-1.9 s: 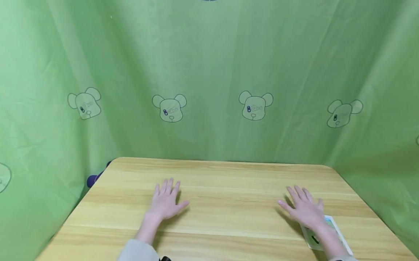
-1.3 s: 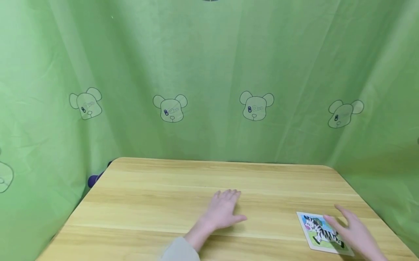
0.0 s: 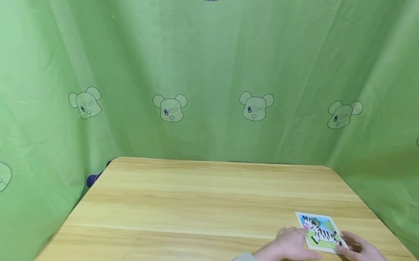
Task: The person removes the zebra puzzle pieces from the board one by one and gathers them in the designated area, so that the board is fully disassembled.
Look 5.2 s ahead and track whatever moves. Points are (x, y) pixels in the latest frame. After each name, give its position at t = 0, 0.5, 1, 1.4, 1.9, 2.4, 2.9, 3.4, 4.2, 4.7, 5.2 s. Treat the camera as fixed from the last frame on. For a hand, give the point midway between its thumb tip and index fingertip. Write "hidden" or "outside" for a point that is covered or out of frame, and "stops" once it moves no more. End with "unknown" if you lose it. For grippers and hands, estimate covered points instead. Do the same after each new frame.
zebra puzzle board: (321, 232) (308, 228) (284, 221) (266, 216) (245, 214) (230, 215) (227, 217) stops
blue zebra-ear puzzle piece: (305, 219) (293, 216) (271, 209) (253, 206) (234, 204) (220, 205) (217, 207) (217, 207) (217, 207) (218, 205) (232, 200)
zebra-mane and tree puzzle piece: (314, 221) (302, 218) (280, 211) (263, 207) (243, 205) (229, 206) stops
blue and green puzzle piece: (325, 223) (313, 220) (290, 212) (272, 208) (253, 206) (238, 207) (236, 208) hidden hidden hidden (236, 209)
pink zebra-nose puzzle piece: (308, 227) (295, 224) (273, 217) (255, 214) (235, 212) (220, 212) (217, 215) hidden hidden hidden hidden
striped zebra-body puzzle piece: (320, 232) (307, 228) (284, 221) (265, 216) (245, 215) (230, 215) (227, 217) stops
zebra-tail puzzle piece: (330, 234) (316, 231) (292, 222) (274, 218) (254, 216) (239, 217) (236, 219) hidden hidden hidden (236, 218)
left hand: (323, 241) (309, 232) (286, 223) (268, 219) (247, 216) (230, 218) (226, 221) (233, 230) stops
right hand: (346, 238) (332, 234) (307, 224) (290, 220) (271, 220) (256, 222) (253, 221) (233, 203) (227, 206) (227, 203) (242, 195)

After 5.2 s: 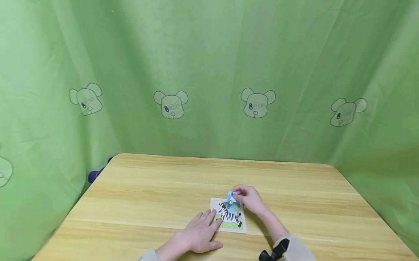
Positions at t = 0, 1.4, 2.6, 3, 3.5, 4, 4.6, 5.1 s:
blue zebra-ear puzzle piece: (232, 197) hidden hidden hidden (251, 200) stops
zebra-mane and tree puzzle piece: (227, 205) (227, 205) (226, 204) (226, 203) (226, 204) (227, 200) (260, 198) (264, 202)
left hand: (233, 229) (236, 227) (243, 231) unknown
right hand: (242, 193) (253, 194) (237, 204) (237, 203) (235, 201) (237, 197) (269, 195) (274, 198)

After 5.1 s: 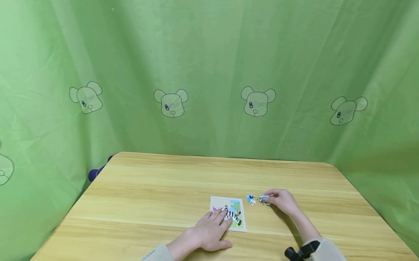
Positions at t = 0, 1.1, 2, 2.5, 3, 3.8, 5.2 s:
blue and green puzzle piece: (236, 204) (236, 204) (235, 203) (235, 203) (235, 201) (269, 200) (273, 200)
right hand: (274, 197) (256, 195) (246, 204) (247, 203) (248, 199) (280, 196) (281, 196)

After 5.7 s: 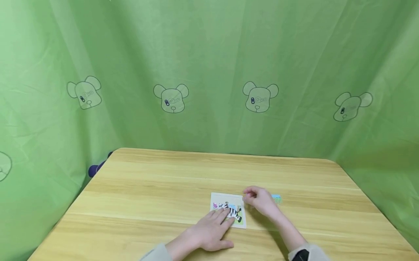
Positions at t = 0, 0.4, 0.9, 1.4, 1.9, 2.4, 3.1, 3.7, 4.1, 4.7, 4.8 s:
pink zebra-nose puzzle piece: (217, 206) (217, 206) (218, 206) (218, 205) (218, 205) (217, 205) (244, 197) (254, 205) stops
left hand: (244, 228) (234, 229) stops
right hand: (253, 195) (235, 201) (230, 206) (231, 207) (230, 206) (230, 205) (255, 196) (264, 203) (265, 202) (262, 201) (258, 200)

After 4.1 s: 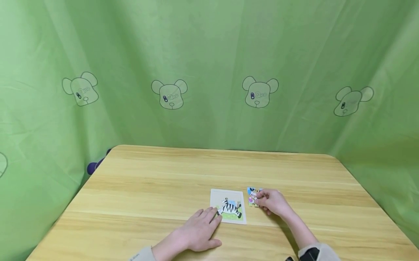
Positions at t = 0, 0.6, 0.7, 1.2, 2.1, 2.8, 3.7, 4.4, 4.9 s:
striped zebra-body puzzle piece: (227, 206) (227, 206) (227, 206) (227, 206) (228, 204) (234, 200) (268, 204) stops
right hand: (264, 199) (261, 197) (258, 196) (240, 198) (237, 202) (244, 195) (276, 198) (276, 198) (271, 198)

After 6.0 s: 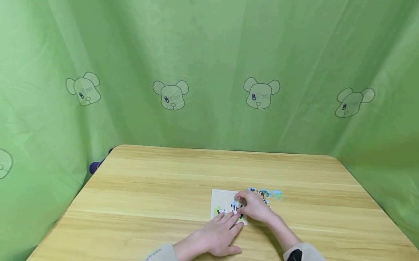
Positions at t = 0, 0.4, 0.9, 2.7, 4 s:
zebra-tail puzzle piece: (236, 207) (236, 206) (237, 203) (280, 206) hidden
right hand: (246, 204) (245, 204) (247, 200) (289, 202) (262, 197)

